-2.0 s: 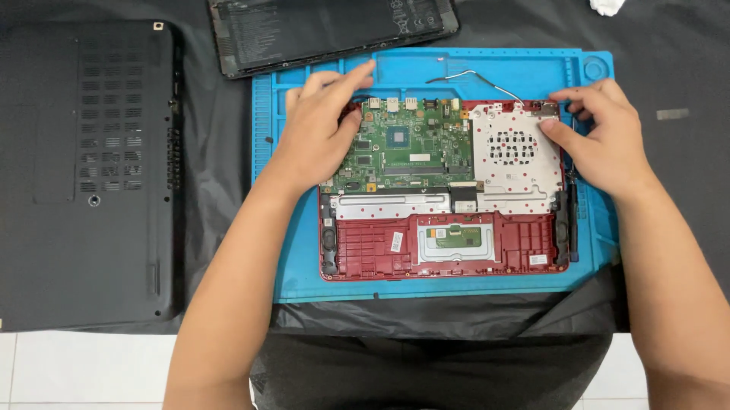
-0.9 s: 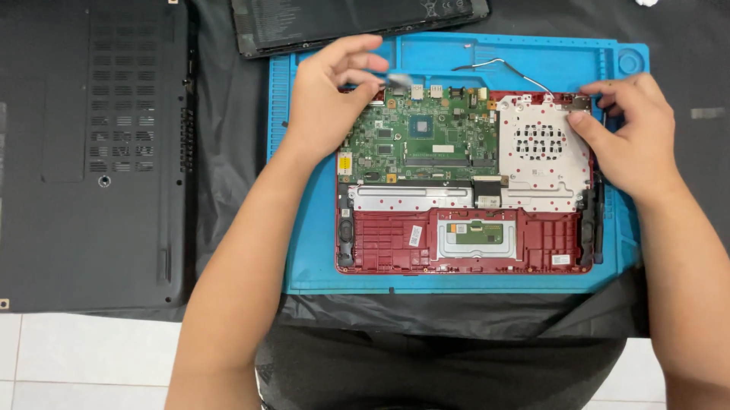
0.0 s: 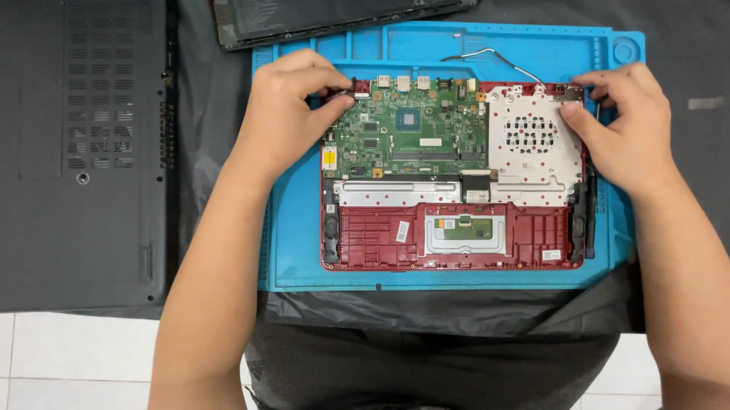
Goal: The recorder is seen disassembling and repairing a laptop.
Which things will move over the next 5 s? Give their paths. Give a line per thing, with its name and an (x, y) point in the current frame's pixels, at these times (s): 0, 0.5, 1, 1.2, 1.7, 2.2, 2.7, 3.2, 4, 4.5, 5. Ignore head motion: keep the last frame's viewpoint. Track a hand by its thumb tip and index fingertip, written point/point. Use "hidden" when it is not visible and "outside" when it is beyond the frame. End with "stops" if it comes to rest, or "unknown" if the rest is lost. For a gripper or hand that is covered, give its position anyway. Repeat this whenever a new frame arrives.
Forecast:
black display cable with flat connector: (342, 92) (351, 100) (357, 94) (357, 92) hidden hidden hidden hidden hidden hidden (343, 98)
left hand: (348, 99)/(347, 81) (355, 107)/(354, 93) (341, 105)/(353, 96) (339, 103)/(351, 94) (342, 110)/(353, 99) (331, 111)/(346, 104) (332, 116)/(348, 108) (325, 116)/(338, 106) (330, 123)/(341, 110) (342, 142)/(345, 118) (331, 130)/(341, 111)

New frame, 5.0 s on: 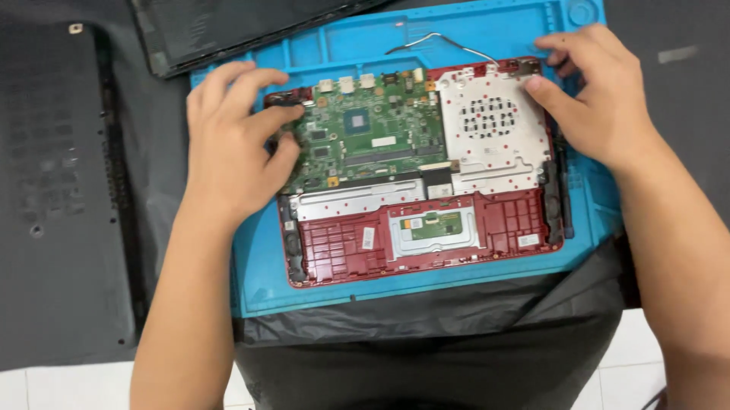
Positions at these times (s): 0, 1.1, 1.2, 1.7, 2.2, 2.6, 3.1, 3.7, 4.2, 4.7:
left hand: (284, 137)/(292, 116) (279, 118)/(278, 93) (277, 117)/(275, 94) (279, 122)/(281, 101) (281, 116)/(281, 99) (285, 126)/(281, 100) (323, 165)/(303, 96) (391, 246)/(411, 179) (403, 255)/(417, 192) (276, 149)/(275, 118)
right hand: (535, 86)/(542, 51) (540, 90)/(543, 60) (542, 91)/(546, 62) (536, 98)/(551, 71) (531, 93)/(547, 69) (527, 96)/(544, 73) (518, 102)/(539, 73) (456, 223)/(437, 192) (461, 233)/(439, 196) (473, 153)/(464, 117)

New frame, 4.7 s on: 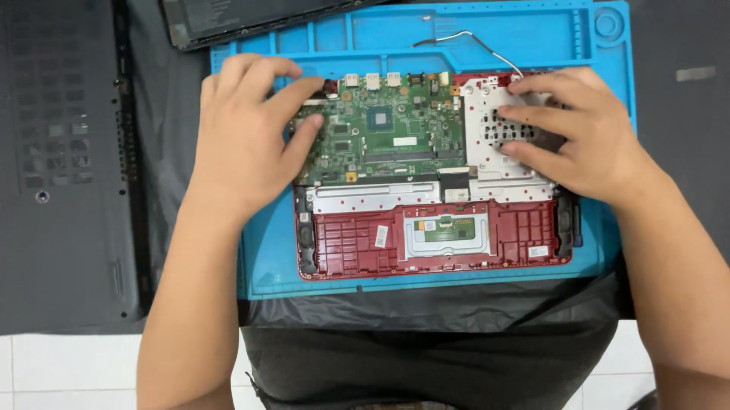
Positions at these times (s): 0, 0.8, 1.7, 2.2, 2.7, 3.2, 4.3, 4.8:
thin speaker wire with small plug: hidden hidden (306, 198) (309, 188) (312, 188) stops
left hand: (313, 124)/(318, 91) (308, 161)/(304, 138) (297, 203)/(295, 198) (303, 207)/(300, 199) (304, 202)/(297, 199) (301, 198)/(299, 191) (308, 192)/(303, 185) (307, 188)/(303, 186)
right hand: (508, 151)/(505, 113) (510, 143)/(504, 108) (351, 206)/(339, 195) (329, 194)/(316, 187) (338, 198)/(319, 189) (342, 202)/(320, 184) (335, 202)/(318, 184) (335, 198)/(327, 182)

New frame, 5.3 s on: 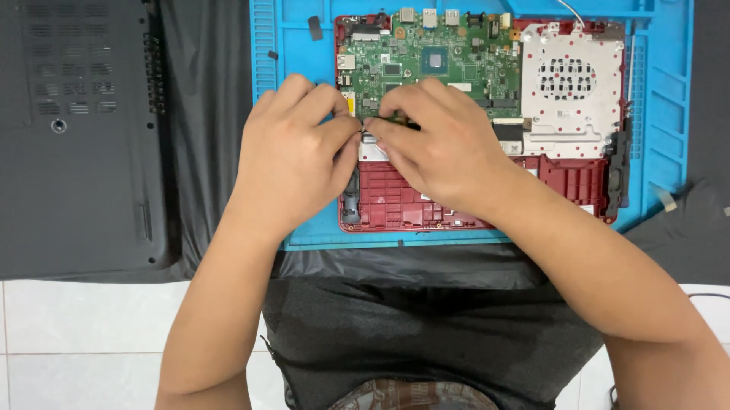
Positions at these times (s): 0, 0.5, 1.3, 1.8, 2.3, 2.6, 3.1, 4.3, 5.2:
right hand: (386, 145)/(372, 127) (382, 133)/(376, 126) (383, 142)/(369, 121) (374, 130)/(376, 128) (378, 137)/(374, 131) stops

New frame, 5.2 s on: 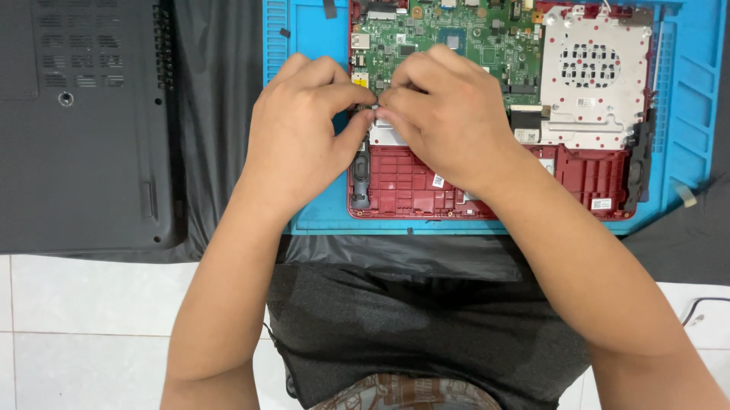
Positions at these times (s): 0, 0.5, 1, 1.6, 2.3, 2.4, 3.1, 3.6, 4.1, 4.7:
left hand: (368, 115)/(368, 102) (367, 125)/(367, 116) (363, 114)/(368, 105) (367, 117)/(365, 106) (368, 117)/(358, 121) (369, 117)/(358, 121) (371, 120)/(361, 118) (364, 123)/(358, 119) (357, 117)/(359, 111) (355, 114)/(352, 110)

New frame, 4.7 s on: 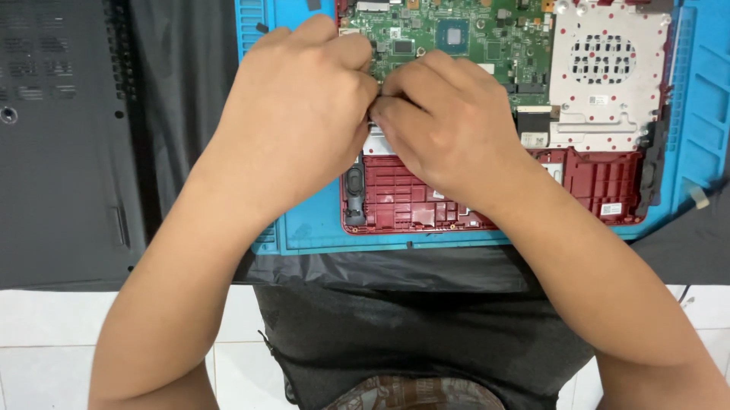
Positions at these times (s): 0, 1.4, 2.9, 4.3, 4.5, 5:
thin speaker wire with small plug: (373, 112) (376, 119) (385, 114) (393, 107) stops
left hand: (351, 113)/(348, 109) (366, 132)/(352, 119) (378, 126)/(378, 121) (373, 108)/(375, 106) (373, 101)/(379, 95) (376, 122)/(387, 99)
right hand: (388, 118)/(385, 113) (397, 111)/(403, 103) (406, 117)/(400, 109) (405, 111)/(410, 104) (417, 101)/(418, 97) (636, 40)/(633, 28)

